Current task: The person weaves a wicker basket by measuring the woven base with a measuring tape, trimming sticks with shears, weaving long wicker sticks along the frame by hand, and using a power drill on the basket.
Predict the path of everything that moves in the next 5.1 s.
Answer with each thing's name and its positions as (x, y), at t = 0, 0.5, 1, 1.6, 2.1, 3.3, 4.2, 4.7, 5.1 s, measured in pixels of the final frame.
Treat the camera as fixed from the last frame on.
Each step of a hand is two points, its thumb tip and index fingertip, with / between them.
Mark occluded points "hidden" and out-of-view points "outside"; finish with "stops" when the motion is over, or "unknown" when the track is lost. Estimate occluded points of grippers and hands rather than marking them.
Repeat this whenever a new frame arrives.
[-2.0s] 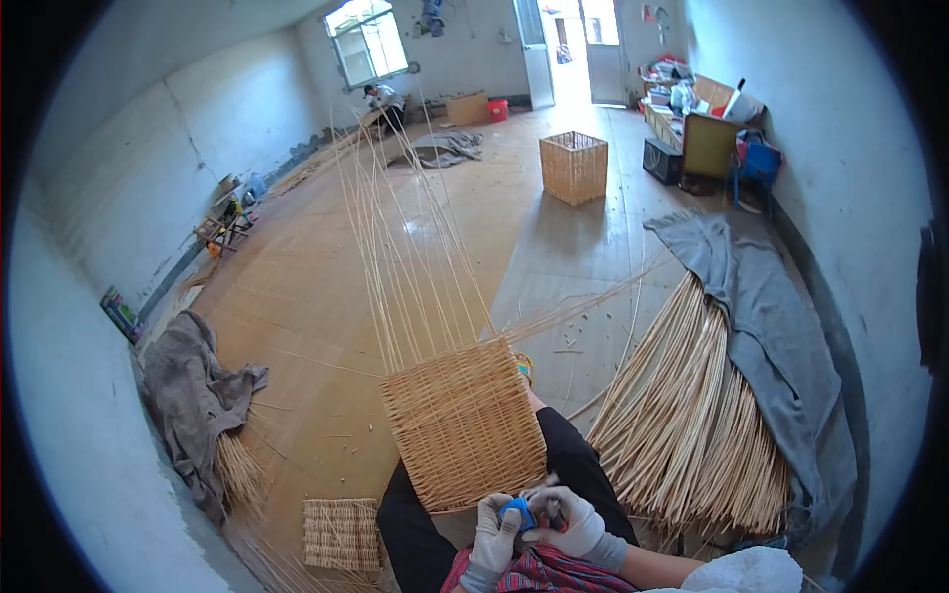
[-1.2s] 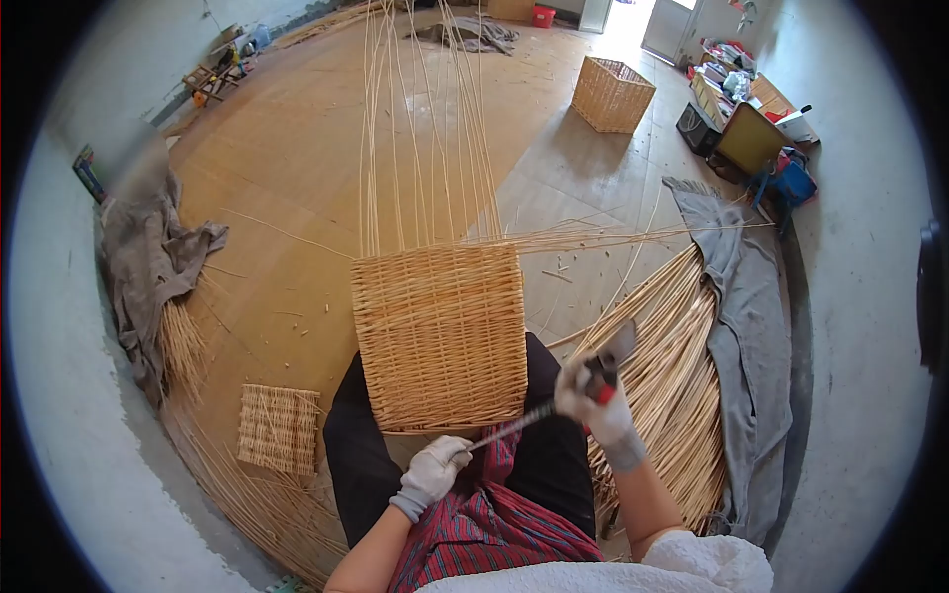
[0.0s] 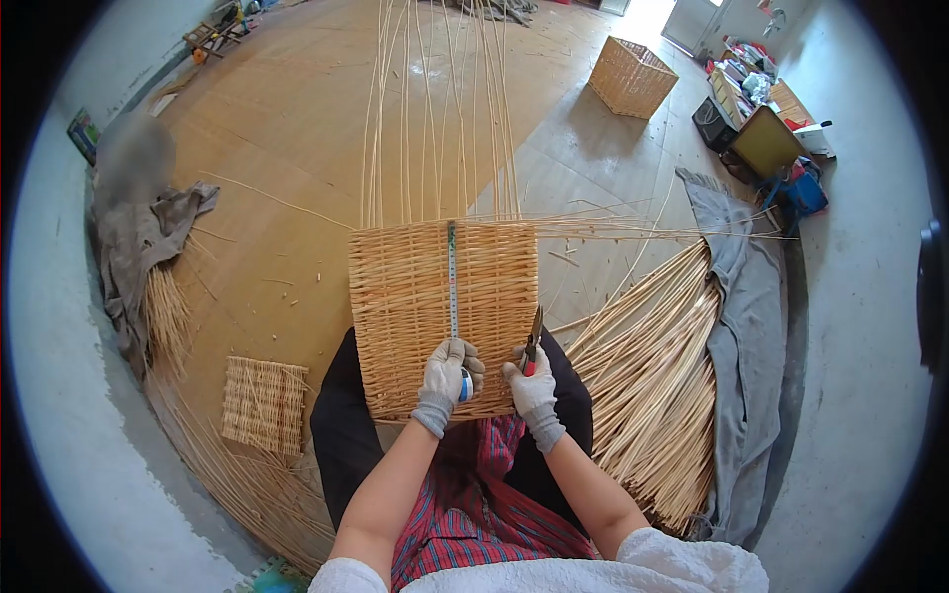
unfinished wicker basket with long stakes: (443, 319) (443, 318) (443, 319) (446, 323) (447, 324) (445, 324) (448, 367) (415, 433) (401, 416)
blue tape measure: (464, 385) (465, 386) (466, 386) (476, 453) (473, 443) (419, 457) hidden hidden hidden
red-handled pruning shears: (532, 345) (532, 345) (532, 345) (526, 332) (524, 333) (527, 334) (520, 398) (434, 440) (399, 398)
thin wicker stick: (282, 199) (282, 199) (282, 199) (282, 199) (282, 199) (282, 199) (282, 199) (310, 414) (360, 494)
right hand: (508, 364)/(522, 348) (507, 365)/(519, 349) (509, 362)/(520, 349) (509, 350)/(520, 339) (509, 350)/(517, 343) (512, 350)/(518, 347) (510, 404)/(523, 383) (449, 475)/(471, 418) (424, 425)/(419, 375)

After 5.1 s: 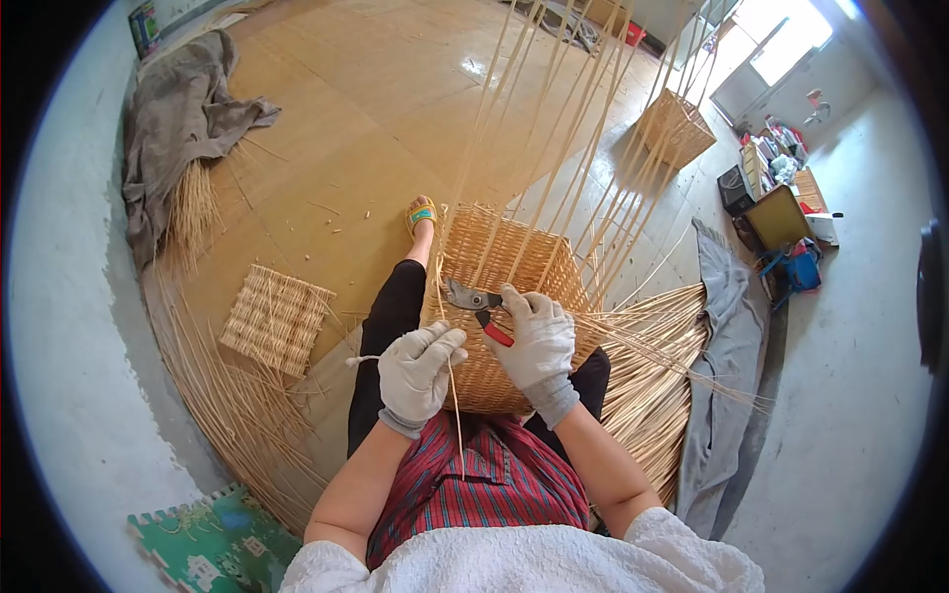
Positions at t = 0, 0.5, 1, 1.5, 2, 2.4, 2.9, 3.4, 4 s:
red-handled pruning shears: (480, 307) (476, 306) (523, 277) (507, 276) (544, 276) (557, 283) (529, 300) (531, 315) (517, 286)
thin wicker stick: (451, 371) (452, 373) (479, 354) (486, 322) (502, 340) (508, 355) (351, 304) (364, 278) (346, 313)
left hand: (452, 351)/(458, 332) (462, 343)/(461, 327) (551, 359)/(557, 331) (553, 323)/(544, 319) (566, 320)/(568, 305) (579, 363)/(589, 349) (437, 298)/(439, 271) (442, 296)/(436, 282) (420, 303)/(417, 290)
right hand: (492, 337)/(508, 289) (483, 334)/(504, 290) (557, 283)/(544, 246) (537, 262)/(536, 252) (580, 260)/(568, 252) (582, 292)/(584, 266) (549, 326)/(555, 286) (537, 342)/(549, 309) (532, 313)/(548, 278)

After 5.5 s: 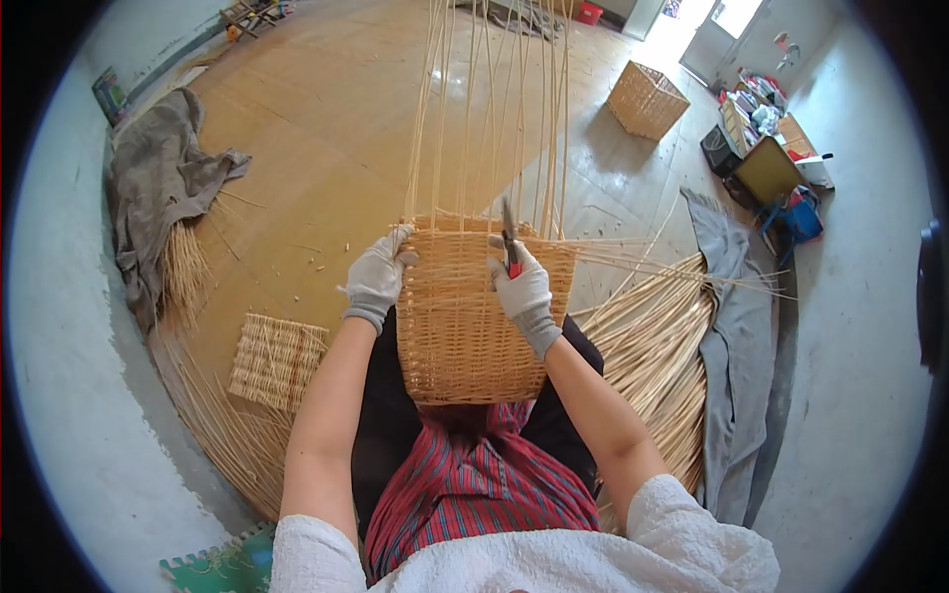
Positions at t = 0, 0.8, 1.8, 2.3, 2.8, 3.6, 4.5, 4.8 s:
unfinished wicker basket with long stakes: (480, 311) (481, 301) (480, 303) (482, 305) (478, 306) (478, 306) (474, 284) (475, 284)
blue tape measure: hidden (365, 325) hidden hidden (475, 467) (480, 475) (479, 409) (479, 409)
red-handled pruning shears: (510, 245) (384, 485) (431, 292) (438, 326) (488, 409) (590, 346) (548, 287) (551, 290)
thin wicker stick: (347, 289) (349, 370) hidden hidden hidden hidden hidden hidden
left hand: (410, 254)/(407, 230) (388, 265)/(386, 251) (406, 239)/(409, 215) (411, 251)/(417, 223) (508, 430)/(492, 382) (499, 440)/(501, 436) (471, 373)/(478, 376) (472, 376)/(479, 380)
right hand: (488, 262)/(493, 243) (393, 459)/(376, 449) (458, 285)/(446, 266) (457, 307)/(449, 290) (486, 454)/(481, 451) (549, 364)/(547, 356) (526, 303)/(541, 286) (530, 311)/(540, 293)

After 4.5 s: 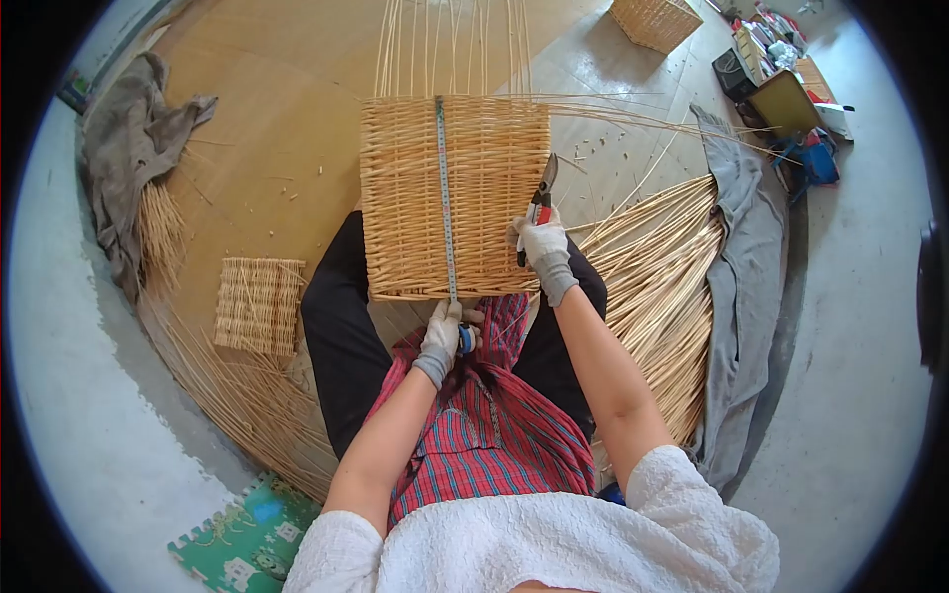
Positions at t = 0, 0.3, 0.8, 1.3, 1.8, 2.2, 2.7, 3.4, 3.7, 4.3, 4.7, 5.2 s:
blue tape measure: (466, 339) (466, 340) (481, 341) (480, 335) (481, 341) (491, 340) (500, 343) stops
left hand: (455, 299)/(464, 302) (456, 302)/(465, 306) (475, 302)/(487, 310) (474, 299)/(485, 303) (477, 307)/(487, 312) (487, 300)/(498, 305) (494, 302)/(505, 310) (494, 314)/(503, 315) (496, 304)/(504, 310) (503, 303)/(514, 312) (500, 311)/(509, 316) (501, 304)/(512, 311)

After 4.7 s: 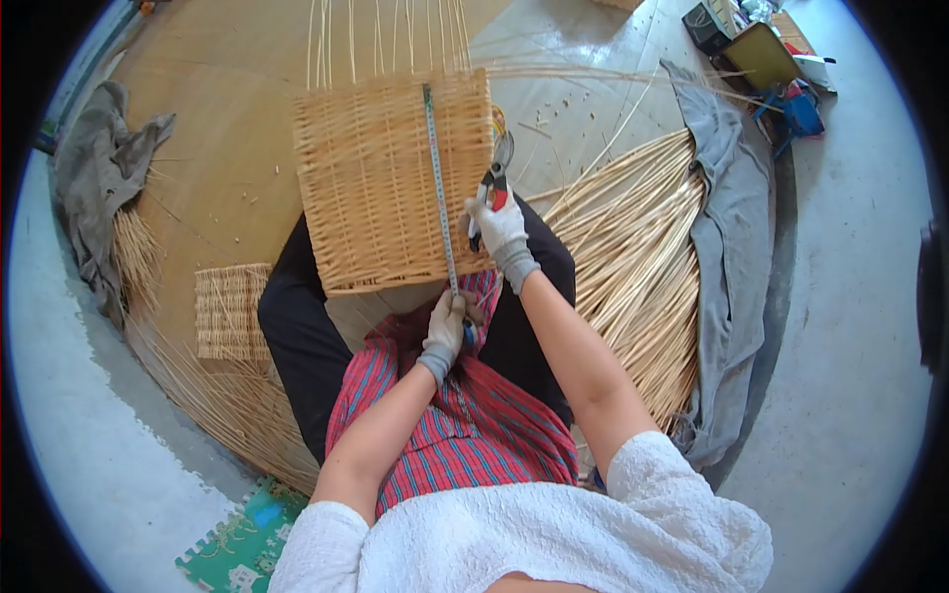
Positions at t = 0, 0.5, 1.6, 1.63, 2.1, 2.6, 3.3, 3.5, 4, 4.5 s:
unfinished wicker basket with long stakes: (397, 182) (397, 181) (397, 185) (398, 185) (397, 214) (401, 235) (408, 235) (411, 238) (402, 245) (398, 242)
blue tape measure: (469, 334) (467, 330) (470, 318) (468, 321) hidden hidden (364, 315) (375, 296) hidden hidden
red-handled pruning shears: (497, 178) (499, 180) (470, 97) (474, 100) (493, 188) (516, 327) (466, 288) (516, 307) (488, 250) (467, 201)
thin wicker stick: hidden hidden hidden hidden hidden hidden (313, 273) (304, 256) (478, 253) hidden
left hand: (461, 292)/(472, 296) (459, 284)/(472, 291) (461, 281)/(473, 290) (455, 281)/(467, 289) (423, 306)/(422, 304) (474, 241)/(469, 227) (330, 261)/(349, 263) (335, 244)/(355, 242) (542, 274)/(540, 261) (546, 231)/(540, 229)
right hand: (467, 203)/(484, 179) (474, 199)/(488, 176) (481, 124)/(494, 107) (479, 129)/(493, 113) (487, 208)/(510, 174) (502, 365)/(535, 325) (478, 307)/(495, 268) (535, 320)/(555, 273) (555, 247)/(531, 188) (516, 180)/(497, 156)

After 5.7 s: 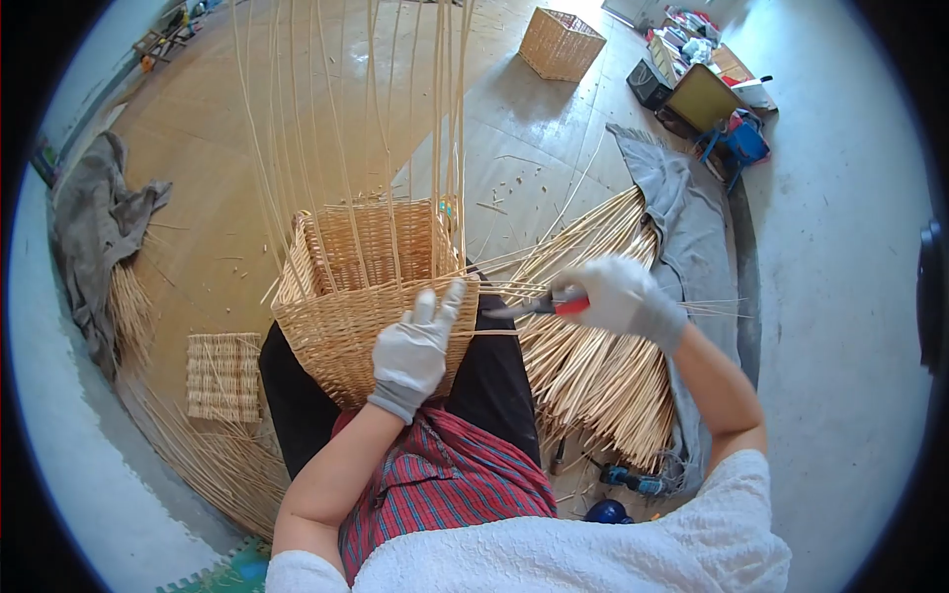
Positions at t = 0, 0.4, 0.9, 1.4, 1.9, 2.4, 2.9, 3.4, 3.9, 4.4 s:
unfinished wicker basket with long stakes: (378, 304) (377, 302) (377, 302) (377, 302) (377, 302) (377, 302) (391, 286) (389, 266) stops
blue tape measure: hidden hidden (314, 421) (290, 490) (351, 461) (348, 420) (336, 371) (342, 315) (346, 312) (366, 398)
red-handled pruning shears: (543, 304) (553, 375) (595, 366) (550, 373) (550, 373) (550, 373) hidden hidden hidden hidden
thin wicker stick: (477, 334) (474, 312) (316, 407) hidden hidden hidden hidden hidden hidden hidden
left hand: (432, 328)/(457, 280) (420, 319)/(446, 275) (294, 365)/(300, 355) (252, 468)/(261, 464) (335, 432)/(333, 365) (359, 437)/(350, 382) (321, 327)/(342, 335) (326, 273)/(341, 283) (326, 270)/(342, 280) (357, 370)/(368, 370)
right hand: (567, 313)/(562, 294) (540, 386)/(544, 383) (552, 352)/(561, 337) (498, 442)/(483, 438) (356, 442)/(352, 419) (357, 383)/(361, 359) (306, 197)/(302, 219) (308, 164)/(304, 182) (300, 180)/(302, 183) (297, 177)/(305, 178)

